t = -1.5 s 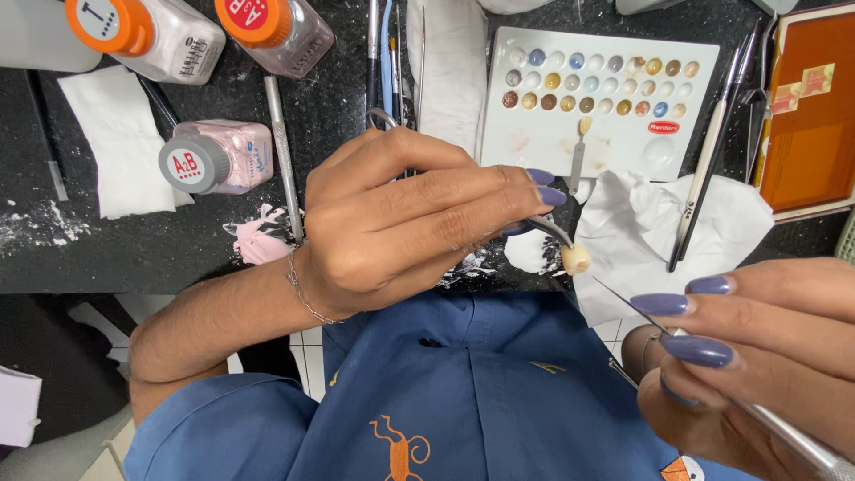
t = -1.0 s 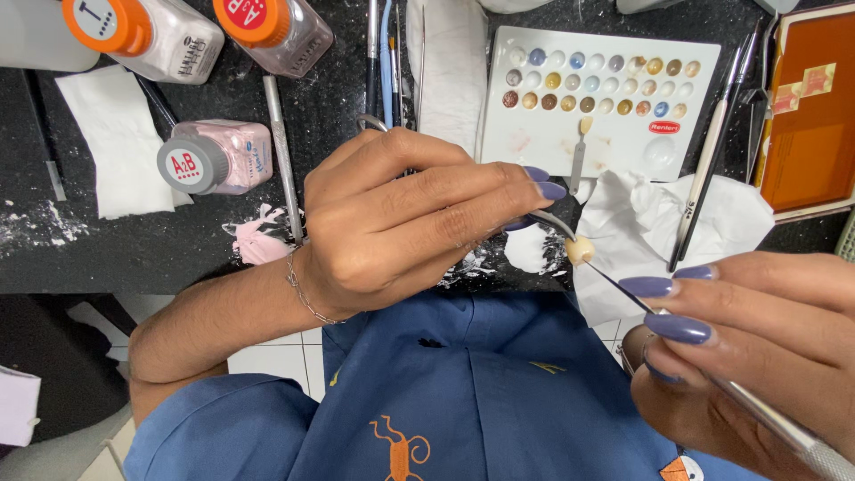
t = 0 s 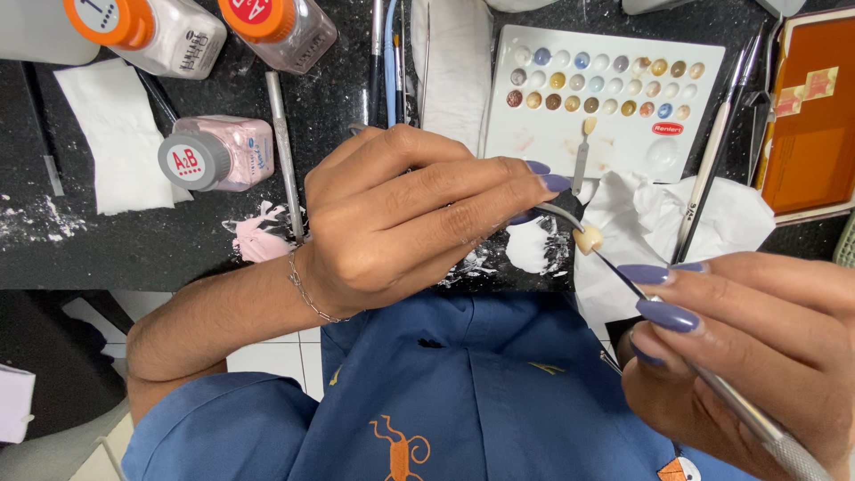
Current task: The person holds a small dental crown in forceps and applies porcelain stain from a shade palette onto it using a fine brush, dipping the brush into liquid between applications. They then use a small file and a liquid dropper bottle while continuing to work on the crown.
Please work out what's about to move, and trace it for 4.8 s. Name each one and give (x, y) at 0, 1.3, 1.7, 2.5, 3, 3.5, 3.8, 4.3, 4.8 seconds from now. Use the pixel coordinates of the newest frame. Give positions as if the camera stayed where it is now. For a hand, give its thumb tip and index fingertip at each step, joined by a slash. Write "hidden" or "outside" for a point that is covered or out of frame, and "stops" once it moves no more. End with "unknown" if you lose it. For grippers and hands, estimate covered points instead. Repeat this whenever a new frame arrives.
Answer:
metal locking forceps: (545, 207) (547, 198) (547, 198) (539, 197) (539, 205) (538, 220) (494, 221) (504, 189) (470, 196)
ivory dental crown: (588, 239) (588, 226) (587, 225) (572, 221) (571, 230) (566, 242) (517, 201) (528, 119) (518, 89)
metal-handled scalpel: (716, 382) (722, 371) (721, 371) (769, 362) (826, 236) (773, 145) (704, 155) (712, 134) (712, 134)
left hand: (513, 200)/(536, 180) (500, 194)/(537, 170) (493, 193)/(533, 169) (500, 204)/(538, 168) (508, 209)/(539, 177) (521, 210)/(544, 187) (482, 212)/(512, 184) (498, 199)/(525, 167) (476, 175)/(505, 160)
right hand: (647, 334)/(666, 312) (640, 309)/(676, 280) (639, 314)/(669, 277) (668, 298)/(699, 284) (715, 206)/(723, 212) (700, 213)/(721, 201) (668, 209)/(708, 186) (707, 187)/(749, 173) (745, 194)/(759, 183)

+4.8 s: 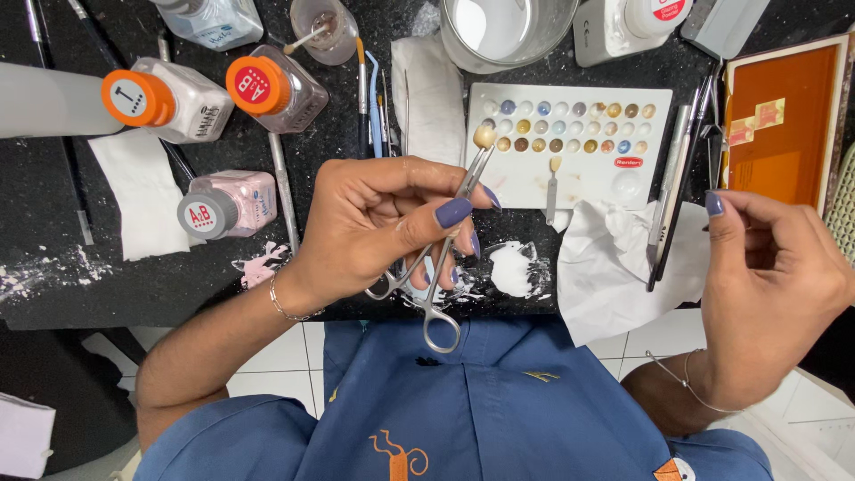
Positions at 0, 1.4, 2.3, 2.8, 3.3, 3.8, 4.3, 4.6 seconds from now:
metal locking forceps: (449, 230) (384, 181) (423, 176) (410, 149) (411, 156) (419, 168) (427, 168) (426, 160)
ivory dental crown: (485, 136) (400, 48) (456, 52) (435, 10) (435, 21) (446, 44) (451, 46) (444, 44)
black fine brush: (683, 174) (764, 158) (719, 96) (565, 236) (621, 328) (619, 319) (614, 316) (613, 329)
left hand: (452, 212)/(480, 196) (369, 150)/(409, 147) (410, 148)/(454, 145) (392, 119)/(441, 110) (397, 127)/(442, 126) (405, 143)/(448, 141) (413, 140)/(458, 141) (411, 127)/(458, 150)
right hand: (711, 214)/(723, 204) (769, 215)/(756, 200) (777, 133)/(740, 146) (603, 228)/(591, 215) (656, 373)/(646, 338) (622, 336)/(625, 316) (622, 334)/(625, 306) (608, 336)/(611, 321)

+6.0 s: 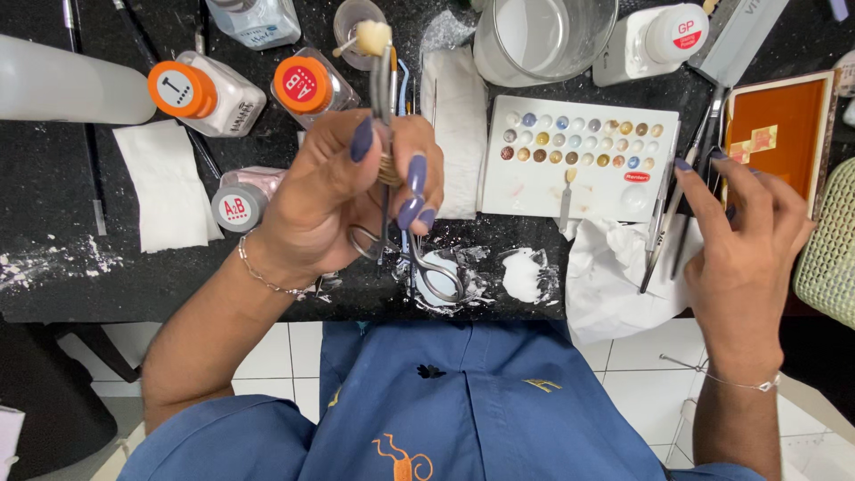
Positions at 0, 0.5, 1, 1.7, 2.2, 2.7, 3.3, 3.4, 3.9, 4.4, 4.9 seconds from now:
metal locking forceps: (387, 170) (417, 141) (432, 109) (432, 183) (427, 179) (400, 183) (403, 197) (400, 198) (401, 202) (400, 218) (401, 184)
ivory dental crown: (374, 37) (404, 35) (420, 60) (416, 126) (409, 122) (365, 150) (373, 173) (367, 172) (364, 167) (370, 207) (361, 133)
small dropper bottle with gold label: hidden hidden (793, 97) (500, 219) (492, 214) (511, 222) (512, 234) (510, 236) (495, 257) (515, 258) (692, 173)
white dropper bottle cap: hidden hidden (726, 63) (488, 204) (486, 193) (462, 195) (465, 208) (464, 204) (436, 227) (449, 231) (461, 193)
left hand: (365, 151)/(395, 201) (401, 129)/(417, 175) (445, 142)/(447, 171) (496, 227)/(501, 190) (493, 229)/(508, 178) (479, 208)/(459, 186) (481, 232)/(480, 190) (473, 233)/(482, 182) (476, 250)/(484, 200) (474, 262)/(480, 229) (451, 171)/(487, 188)
right hand: (726, 239)/(692, 183) (742, 6)/(734, 2) (773, 168)/(787, 145) (494, 247)/(515, 200) (487, 250)/(498, 206) (501, 239)/(536, 209) (505, 259)/(531, 211) (503, 262)/(514, 213) (491, 281)/(502, 234) (509, 286)/(525, 242) (676, 176)/(719, 150)

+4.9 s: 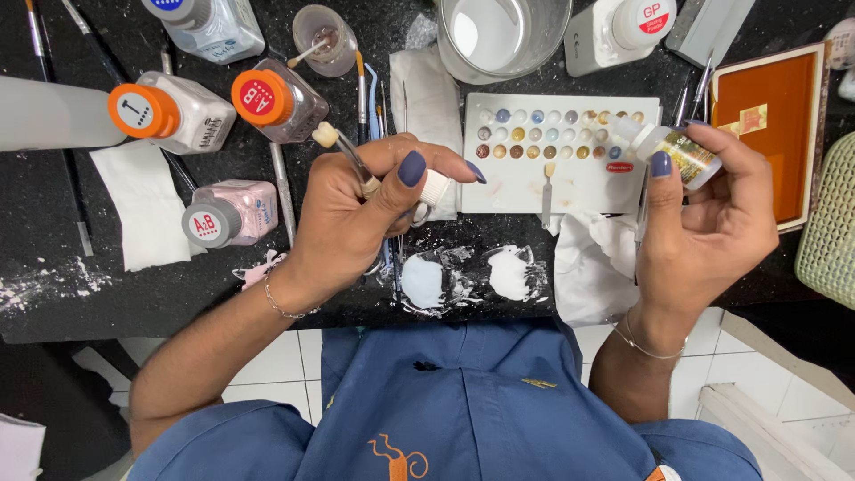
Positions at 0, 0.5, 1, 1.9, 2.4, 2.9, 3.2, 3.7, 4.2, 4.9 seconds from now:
metal locking forceps: (370, 184) (375, 175) (378, 178) (382, 184) (385, 185) (387, 188) stops
ivory dental crown: (325, 135) (337, 114) (342, 116) (348, 121) (350, 123) (353, 125) (354, 125) (358, 129) (361, 130) (365, 126)
small dropper bottle with gold label: (676, 154) (652, 144) (652, 144) (669, 132) (674, 116) (668, 115) (675, 116) (671, 117) (675, 116) (577, 217)
white dropper bottle cap: (433, 190) (439, 185) (442, 189) (445, 196) (446, 199) (449, 202) (450, 203) (452, 207) (455, 206) (461, 192)
left hand: (416, 168)/(462, 183) (424, 158)/(463, 183) (427, 163)/(468, 188) (433, 169)/(469, 196) (433, 171)/(471, 196) (435, 176)/(473, 201) (436, 176)/(474, 201) (440, 180)/(478, 205) (442, 182)/(479, 203) (455, 183)/(473, 180)
right hand: (660, 158)/(702, 128) (635, 150)/(668, 125) (635, 145)/(667, 123) (655, 143)/(707, 108) (652, 132)/(720, 99) (650, 120)/(706, 104) (658, 124)/(715, 107) (659, 123)/(710, 108) (667, 122)/(713, 109) (576, 229)/(576, 193)

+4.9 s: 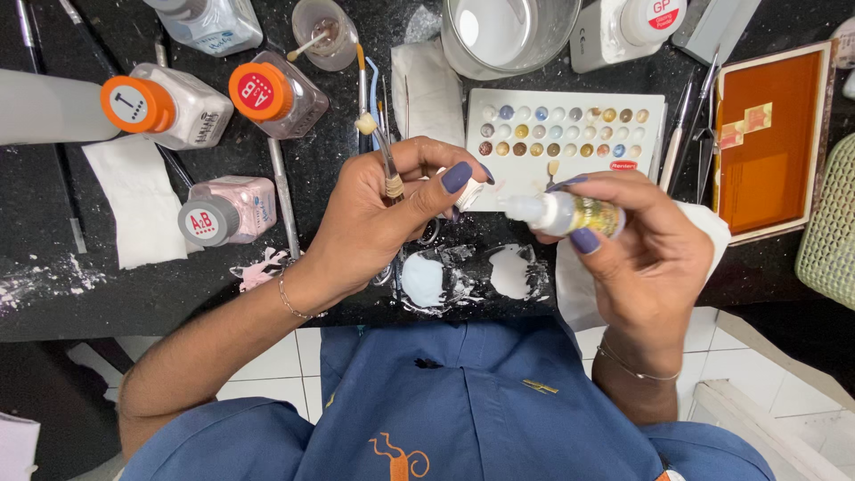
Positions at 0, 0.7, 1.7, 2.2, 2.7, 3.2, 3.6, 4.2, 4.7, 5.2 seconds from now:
metal locking forceps: (393, 186) (371, 198) (399, 198) (411, 202) (419, 221) (425, 224) (438, 228) (351, 138) (368, 131) (369, 133)
ivory dental crown: (366, 123) (316, 164) (360, 142) (380, 141) (389, 177) (390, 163) (395, 163) (262, 32) (313, 12) (321, 26)
small dropper bottle with gold label: (581, 216) (480, 252) hidden hidden hidden hidden hidden hidden hidden hidden
lavender fine brush: hidden hidden hidden hidden hidden outside (701, 62) (466, 269) (465, 255) (479, 254)
left hand: (457, 181)/(475, 179) (460, 227)/(467, 154) (454, 198)/(492, 161) (458, 197)/(505, 174) (460, 210)/(505, 225) (449, 196)/(514, 182) (470, 281)/(522, 189) (383, 171)/(439, 157) (386, 161)/(453, 134) (393, 165)/(445, 140)
right hand: (580, 229)/(581, 193) (498, 259)/(495, 219) (755, 32)/outside unknown

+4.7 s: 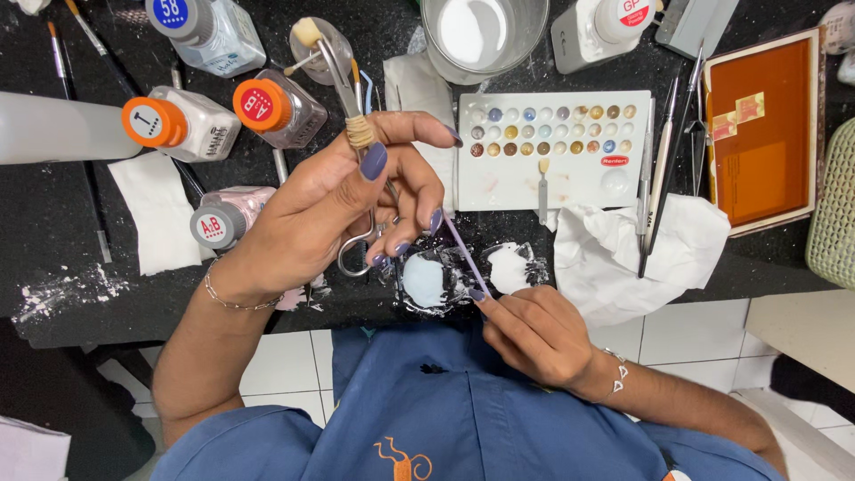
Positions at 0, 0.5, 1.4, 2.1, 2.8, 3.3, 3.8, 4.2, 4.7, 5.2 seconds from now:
metal locking forceps: (361, 136) (362, 138) (410, 203) (415, 215) (419, 218) (423, 221) stops
ivory dental crown: (306, 31) (313, 42) (391, 126) (402, 142) (408, 147) (416, 154) stops
lavender fine brush: (466, 257) (479, 254) (701, 150) (684, 166) (681, 174) (677, 171) (678, 176) (674, 172) stops
left hand: (377, 162)/(443, 137) (385, 166)/(436, 143) (423, 216)/(467, 233) (430, 228)/(472, 245) (430, 231)/(475, 247) (434, 232)/(477, 247) (440, 232)/(478, 249) stops
right hand: (491, 309)/(485, 294) (507, 316)/(512, 288) (762, 158)/(763, 151) (722, 181)/(742, 162) (718, 192)/(742, 175) (712, 195)/(741, 179) (709, 196)/(741, 184) (711, 192)/(741, 178) (709, 191)/(743, 180) (706, 187)/(738, 173)

